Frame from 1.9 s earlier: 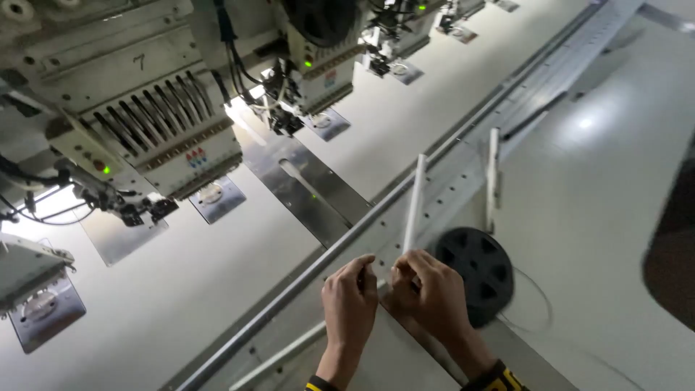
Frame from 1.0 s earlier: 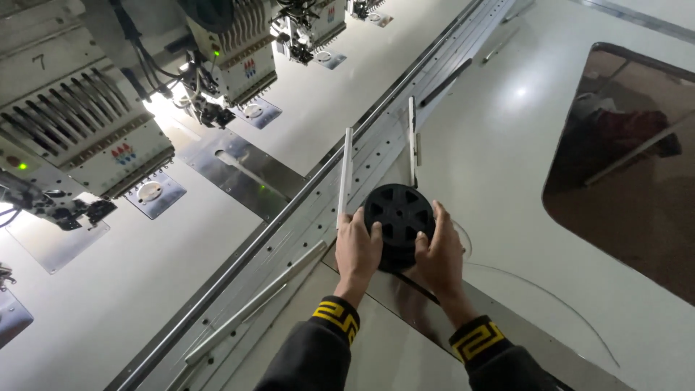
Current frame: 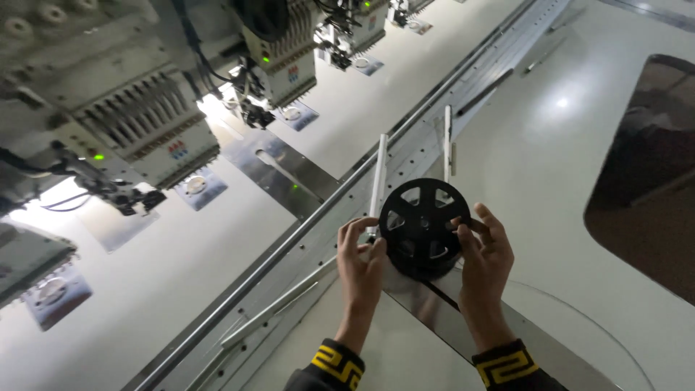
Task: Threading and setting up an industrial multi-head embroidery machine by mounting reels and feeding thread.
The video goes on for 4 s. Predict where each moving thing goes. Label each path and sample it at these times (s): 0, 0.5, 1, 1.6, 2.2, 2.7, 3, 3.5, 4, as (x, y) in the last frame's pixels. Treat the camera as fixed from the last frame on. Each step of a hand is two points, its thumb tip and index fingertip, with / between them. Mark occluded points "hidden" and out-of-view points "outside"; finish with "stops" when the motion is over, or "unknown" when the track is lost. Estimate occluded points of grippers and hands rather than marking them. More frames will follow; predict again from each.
black spoked plastic reel: (425, 220) (339, 224) (306, 231) (182, 229) outside outside outside outside outside
left hand: (382, 239)/(378, 217) (306, 245)/(295, 221) (258, 264)/(253, 235) (117, 321)/(116, 288) outside outside unknown
right hand: (464, 227)/(479, 208) (387, 210)/(392, 180) (375, 276)/(351, 250) (253, 287)/(259, 331) outside outside outside outside outside

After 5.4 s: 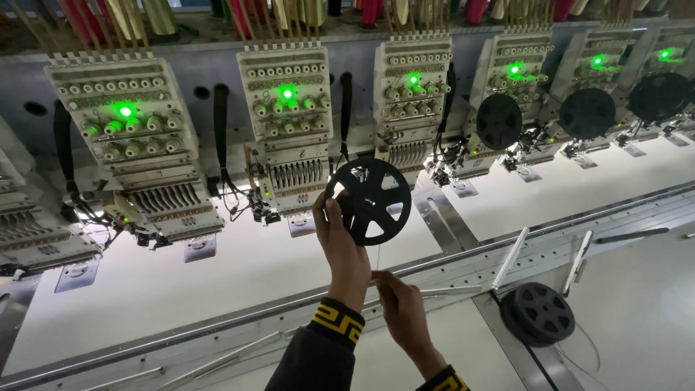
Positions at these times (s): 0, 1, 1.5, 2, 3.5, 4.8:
black spoked plastic reel: (368, 201) (402, 235) (403, 227) (386, 200) (369, 208) (372, 161)
thin shiny sequin strip: (378, 261) hidden hidden hidden hidden (373, 215)
left hand: (332, 202)/(333, 195) (377, 239)/(359, 205) (391, 216)/(393, 198) (369, 204)/(364, 203) (344, 195)/(346, 200) (348, 166)/(349, 161)
right hand: (378, 283)/(367, 280) (380, 290)/(372, 274) (395, 286)/(377, 268) (401, 261)/(396, 244) (404, 239)/(391, 251) (405, 289)/(401, 271)

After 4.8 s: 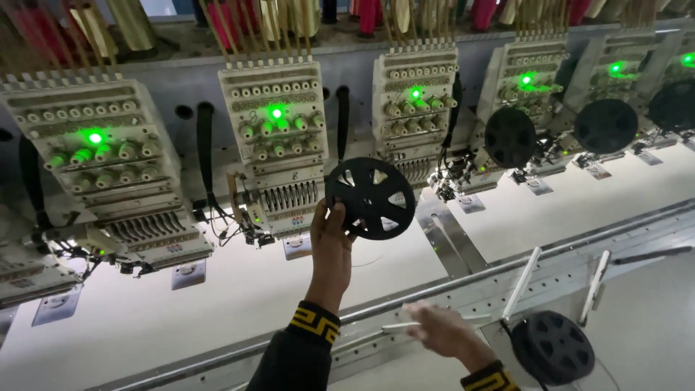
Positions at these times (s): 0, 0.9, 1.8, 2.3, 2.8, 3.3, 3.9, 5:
black spoked plastic reel: (369, 199) (358, 190) (361, 169) (372, 161) (384, 155) (386, 159) (391, 159) (399, 166)
left hand: (342, 205)/(344, 198) (376, 195)/(353, 175) (377, 177)/(356, 154) (390, 168)/(368, 136) (388, 153)/(381, 132) (367, 151)/(373, 130) (401, 172)/(391, 146) (362, 219)/(361, 204)
right hand: (408, 333)/(404, 311) (373, 223)/(367, 208) (376, 158)/(372, 152) (381, 158)/(380, 134) (400, 168)/(400, 149) (391, 171)/(397, 174) (396, 172)/(402, 182) (414, 207)/(409, 199)

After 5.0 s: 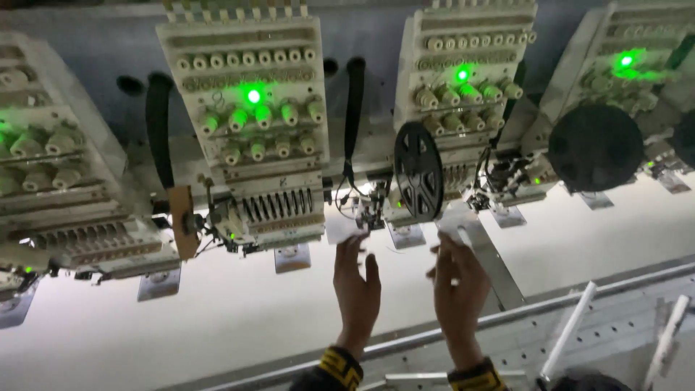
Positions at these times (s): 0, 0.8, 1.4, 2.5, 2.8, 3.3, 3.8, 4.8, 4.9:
thin shiny sequin strip: hidden hidden (377, 240) (376, 235) (370, 236) (362, 235) (360, 240) stops
left hand: (367, 254)/(367, 233) (375, 252)/(374, 242) (380, 252)/(378, 246) (370, 245)/(366, 235) (367, 242)/(368, 238) (362, 245)/(360, 234) (361, 244)/(361, 243) (349, 237)/(349, 238) (347, 237)/(347, 238)
right hand: (444, 248)/(438, 234) (394, 245)/(392, 240) (377, 246)/(377, 244) (374, 237)/(376, 238) (370, 235)/(372, 236) (364, 236)/(367, 238) (359, 241)/(359, 240) stops

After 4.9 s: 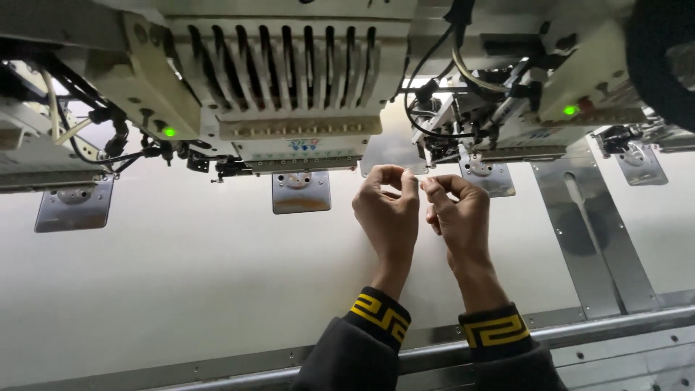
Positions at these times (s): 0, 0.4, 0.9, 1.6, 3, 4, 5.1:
thin shiny sequin strip: (420, 176) (415, 168) (406, 160) (400, 152) (410, 148) stops
left hand: (406, 173)/(406, 175) (399, 171)/(402, 181) (387, 159)/(394, 170) (389, 154)/(397, 169) (399, 152)/(406, 161) (411, 152)/(418, 156) (400, 152)/(407, 159)
right hand: (424, 179)/(421, 186) (430, 170)/(430, 174) (429, 183)/(427, 166) (427, 189)/(421, 167) stops

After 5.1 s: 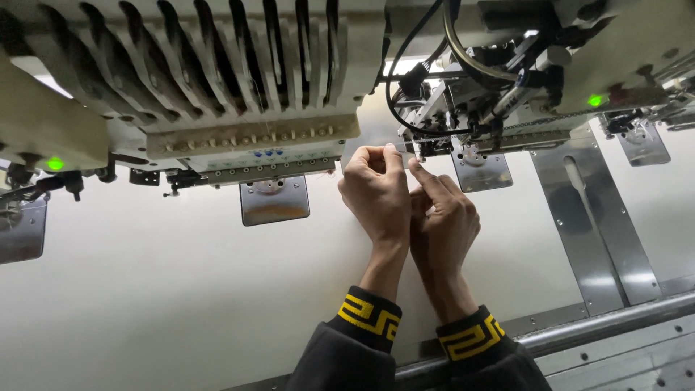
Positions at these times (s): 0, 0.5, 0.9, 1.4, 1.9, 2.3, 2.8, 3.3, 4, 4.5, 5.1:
left hand: (386, 149)/(394, 156) (383, 148)/(391, 156) (384, 148)/(392, 157) (387, 149)/(394, 156) (391, 150)/(399, 158) (394, 151)/(402, 157) (395, 149)/(402, 156) (396, 149)/(402, 156) (401, 148)/(405, 155) (404, 148)/(408, 154) (410, 147)/(414, 152)

